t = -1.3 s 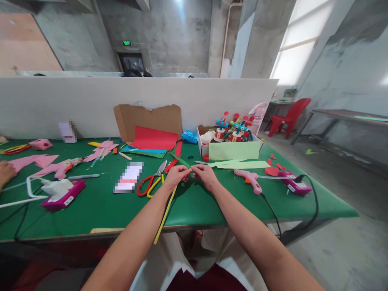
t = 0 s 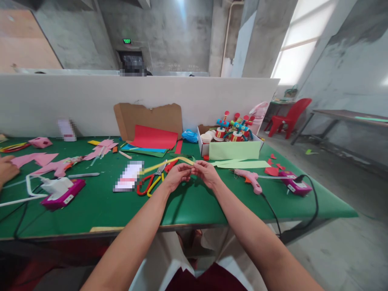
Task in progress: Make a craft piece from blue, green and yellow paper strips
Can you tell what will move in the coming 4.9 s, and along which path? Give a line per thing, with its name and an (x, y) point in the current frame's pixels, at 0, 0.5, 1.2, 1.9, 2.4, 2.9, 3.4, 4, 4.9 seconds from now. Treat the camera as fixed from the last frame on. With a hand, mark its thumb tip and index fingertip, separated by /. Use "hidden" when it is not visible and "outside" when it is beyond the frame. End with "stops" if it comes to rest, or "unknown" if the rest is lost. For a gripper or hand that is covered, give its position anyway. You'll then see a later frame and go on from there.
right hand: (193, 163)/(195, 163) (191, 167)/(194, 168) (189, 167)/(194, 170) (202, 156)/(202, 156) (189, 168)/(193, 171) stops

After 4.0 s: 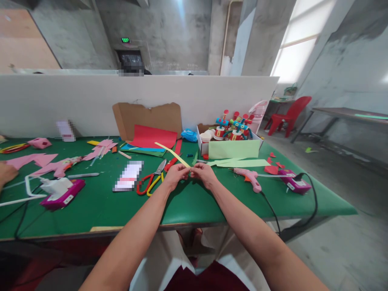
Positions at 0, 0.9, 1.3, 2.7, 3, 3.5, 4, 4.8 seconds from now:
joined green and yellow paper strips: (191, 169) (191, 169) (190, 168) (196, 161) (193, 163) (189, 165) (190, 166) (192, 168)
left hand: (194, 168)/(190, 170) (194, 168)/(190, 169) (193, 168)/(188, 171) (184, 157)/(194, 172) (191, 163)/(189, 168) (191, 167)/(188, 168) (190, 167)/(188, 169) (190, 170)/(194, 172)
right hand: (188, 168)/(194, 169) (190, 166)/(193, 167) (189, 167)/(191, 168) (198, 159)/(198, 160) (194, 163)/(196, 160) (189, 168)/(192, 165) (190, 166)/(191, 168) (194, 164)/(195, 167)

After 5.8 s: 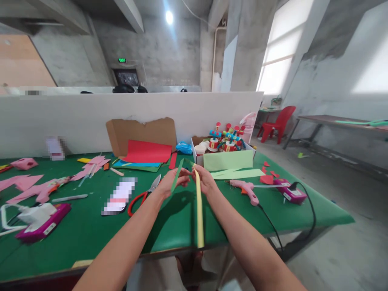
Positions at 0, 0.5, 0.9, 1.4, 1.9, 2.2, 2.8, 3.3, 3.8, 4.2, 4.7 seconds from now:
joined green and yellow paper strips: (192, 167) (188, 169) (182, 170) (180, 171) (184, 173) stops
left hand: (190, 177)/(189, 174) (190, 174)/(188, 171) (185, 169)/(186, 171) (184, 170)/(182, 172) stops
right hand: (192, 165)/(195, 167) (190, 170)/(191, 170) (185, 170)/(187, 172) (182, 171)/(185, 171) (185, 172)/(188, 173) (185, 172)/(186, 173) (185, 172)/(187, 173) (187, 167)/(188, 176) (186, 171)/(188, 175) stops

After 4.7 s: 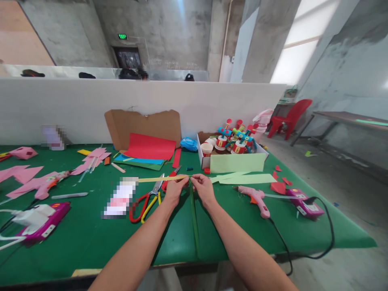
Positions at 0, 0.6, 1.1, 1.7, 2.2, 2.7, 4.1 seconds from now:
joined green and yellow paper strips: (190, 178) (190, 178) (191, 180) (194, 178) (197, 175) (194, 177) (192, 181)
left hand: (191, 177)/(188, 177) (191, 178)/(190, 178) (193, 179)/(190, 179) (191, 176)/(191, 178) (198, 184)/(195, 178) (187, 171)/(187, 174) (193, 179)/(188, 181)
right hand: (190, 178)/(192, 178) (191, 178)/(191, 178) (191, 178)/(193, 179) (194, 176)/(195, 177) (198, 173)/(201, 174) (194, 176)/(197, 178) (190, 181)/(191, 179)

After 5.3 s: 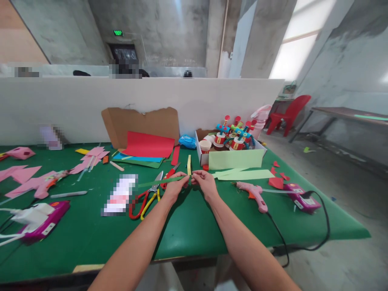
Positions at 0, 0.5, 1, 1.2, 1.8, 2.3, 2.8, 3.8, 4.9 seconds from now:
right hand: (191, 173)/(193, 173) (190, 178)/(192, 177) (189, 176)/(193, 176) (190, 175)/(191, 175) (201, 166)/(201, 167) (212, 162)/(208, 164) (204, 167)/(203, 173) (211, 165)/(211, 172) (203, 166)/(205, 169)

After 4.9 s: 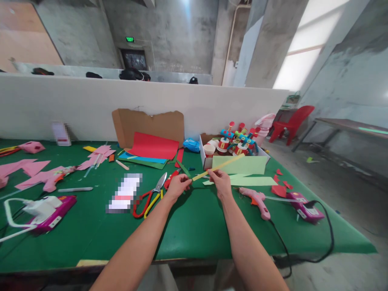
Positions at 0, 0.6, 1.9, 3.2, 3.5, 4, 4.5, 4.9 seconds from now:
right hand: (208, 169)/(209, 173) (209, 168)/(208, 169) (209, 170)/(212, 165) (206, 171)/(208, 171) stops

